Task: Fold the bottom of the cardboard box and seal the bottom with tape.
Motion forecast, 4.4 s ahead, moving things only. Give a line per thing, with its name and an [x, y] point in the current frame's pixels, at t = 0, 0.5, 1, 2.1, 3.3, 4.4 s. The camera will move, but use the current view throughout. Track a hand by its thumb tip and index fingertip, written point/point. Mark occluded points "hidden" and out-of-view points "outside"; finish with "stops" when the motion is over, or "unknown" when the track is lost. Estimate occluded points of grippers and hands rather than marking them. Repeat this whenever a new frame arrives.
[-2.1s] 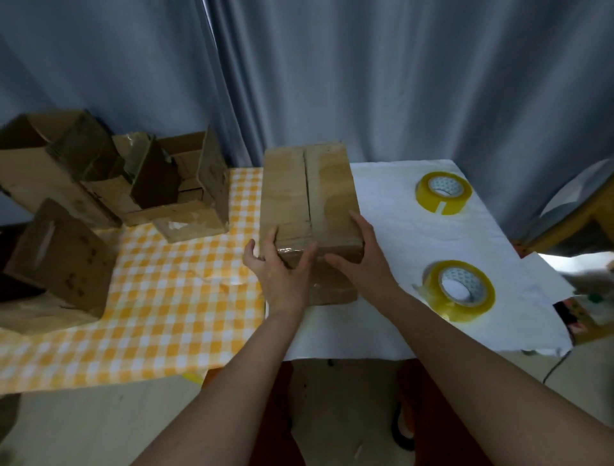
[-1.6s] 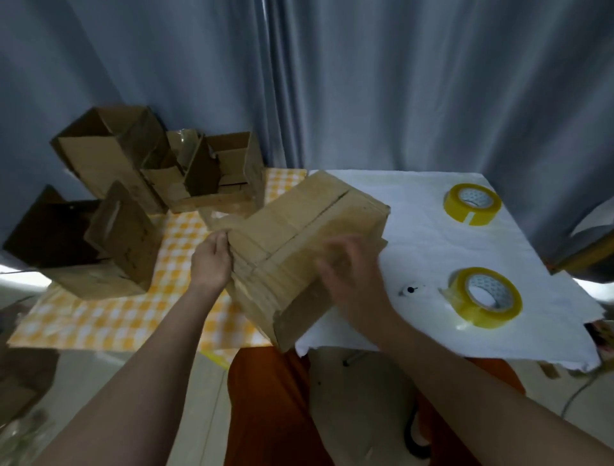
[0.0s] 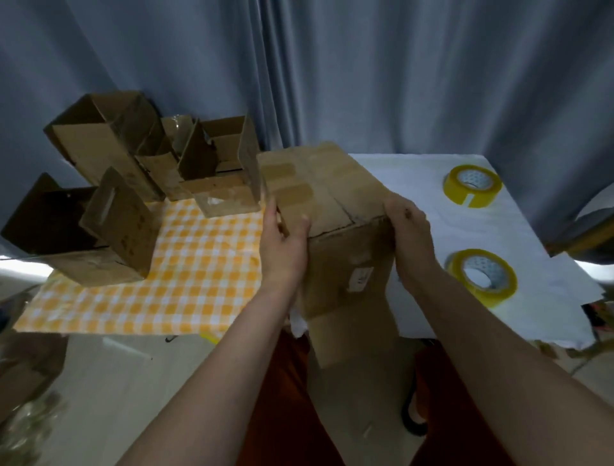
brown cardboard box with white labels: [334, 240] [357, 232] stops
yellow packing tape roll: [482, 277] [482, 277] [488, 277] [427, 248] [431, 222] [468, 225]
left hand: [303, 213]/[276, 194] [356, 232]/[350, 220] [360, 267]/[358, 218] [394, 218]/[390, 227] [308, 235]/[304, 239] [317, 258]/[312, 236]
right hand: [389, 198]/[385, 194] [409, 226]/[412, 213] [468, 296]/[473, 287] [416, 225]/[410, 215] [459, 229]/[462, 192] [482, 220]/[484, 219]

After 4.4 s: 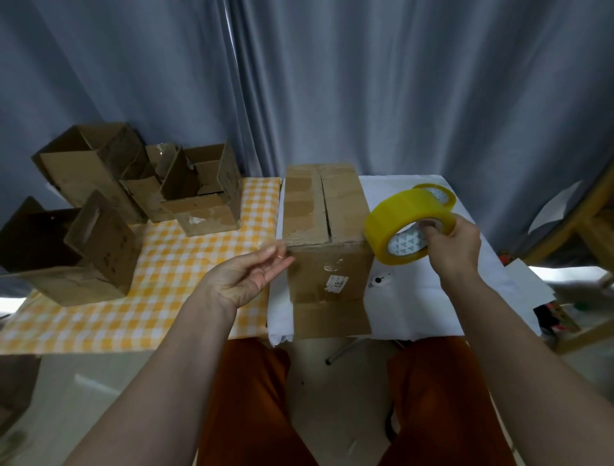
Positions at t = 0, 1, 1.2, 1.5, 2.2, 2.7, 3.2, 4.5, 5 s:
brown cardboard box with white labels: [327, 245] [327, 245] [327, 245] [327, 245] [327, 242] [325, 240] [315, 227] [321, 207] [324, 206]
yellow packing tape roll: [409, 227] [418, 229] [420, 231] [410, 235] [403, 247] [399, 247] [368, 255] [364, 277] [363, 271]
left hand: [279, 256]/[280, 244] [262, 245]/[258, 249] [267, 241]/[265, 244] [271, 250]/[271, 252] [292, 275]/[295, 285] [289, 237]/[273, 227] [271, 216]/[272, 214] [330, 229]/[325, 215] [342, 253]/[325, 215]
right hand: [422, 224]/[423, 223] [446, 225]/[450, 198] [448, 226]/[453, 201] [434, 229]/[439, 208] [426, 244]/[431, 225] [421, 244]/[426, 223] [389, 257]/[397, 233] [366, 289]/[373, 270] [392, 277]/[380, 267]

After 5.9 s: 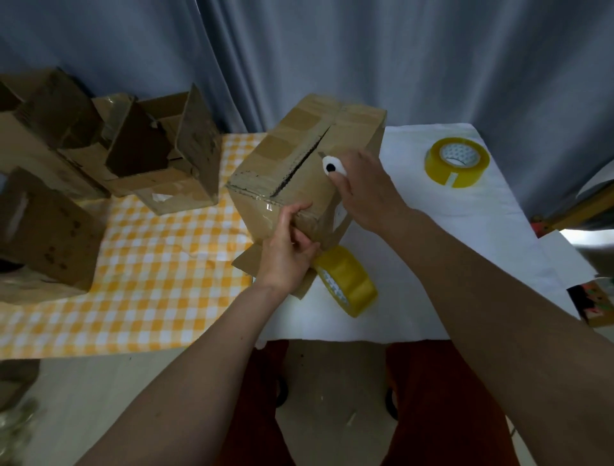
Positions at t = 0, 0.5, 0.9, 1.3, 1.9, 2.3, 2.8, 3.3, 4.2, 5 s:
brown cardboard box with white labels: [305, 183] [314, 182] [321, 188] stops
yellow packing tape roll: [344, 281] [302, 298] [324, 306] [338, 306] [352, 302] [348, 302] [350, 307] [363, 342] [378, 380] [379, 377]
small white box cutter: [334, 167] [335, 189] [346, 201] [331, 202] [345, 241] [343, 240] [386, 274] [393, 281] stops
left hand: [311, 243]/[310, 205] [307, 254]/[291, 202] [324, 259]/[309, 251] [331, 260]/[328, 262] [333, 257]/[338, 261] [330, 255]/[334, 261] [333, 270]/[336, 270] [343, 285]/[355, 292] [362, 313]/[363, 317] [354, 315]/[360, 294]
right hand: [336, 168]/[338, 160] [335, 191]/[343, 188] [343, 205]/[343, 190] [332, 202]/[333, 191] [363, 248]/[349, 236] [362, 236]/[352, 231] [384, 273]/[399, 267] [355, 291]/[346, 281] [375, 299]/[397, 279] [374, 293]/[389, 273]

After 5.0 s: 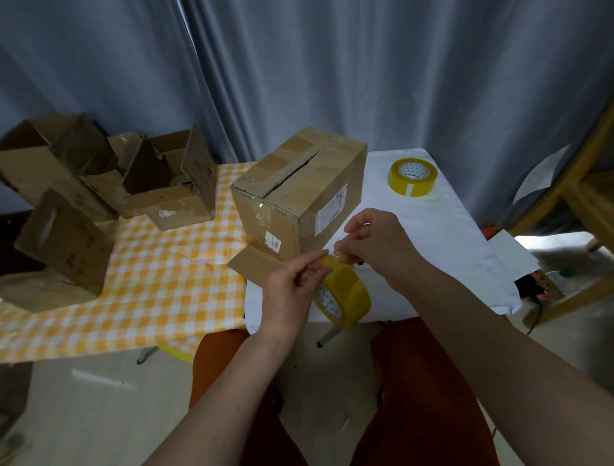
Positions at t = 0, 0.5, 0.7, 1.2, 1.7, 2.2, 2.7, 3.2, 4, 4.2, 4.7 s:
brown cardboard box with white labels: [299, 200] [299, 200] [299, 200] [299, 200] [299, 200] [299, 200] [298, 200] [289, 228] [288, 228] [283, 226] [284, 223]
yellow packing tape roll: [341, 292] [349, 302] [356, 298] [356, 293] [397, 248] [419, 266] stops
left hand: [326, 270]/[329, 251] [337, 265]/[341, 265] [345, 262]/[348, 261] [346, 255]/[353, 258] [343, 248]/[343, 231] [290, 272]/[298, 266] [237, 182]/[249, 186] [249, 212]/[234, 209] [266, 247]/[244, 205] [250, 249]/[238, 226] [253, 207]/[234, 197]
right hand: [340, 251]/[348, 234] [351, 255]/[360, 235] [371, 242]/[361, 229] [354, 255]/[352, 236] [388, 264]/[397, 265] [413, 270]/[409, 266] [306, 181]/[314, 179] [320, 199]/[327, 188] [291, 240]/[304, 204] [268, 233]/[302, 197] [299, 214]/[323, 192]

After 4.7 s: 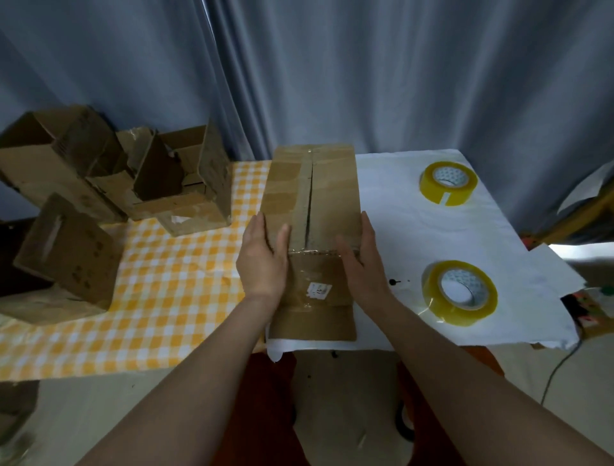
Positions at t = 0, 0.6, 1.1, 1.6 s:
brown cardboard box with white labels: [312, 238] [275, 225] [269, 229] [257, 231]
left hand: [282, 224]/[258, 211] [206, 225]/[211, 208] [219, 248]/[207, 229] [222, 272]/[212, 212]
right hand: [336, 236]/[361, 209] [319, 255]/[310, 268] [273, 244]/[275, 226] [282, 253]/[297, 260]

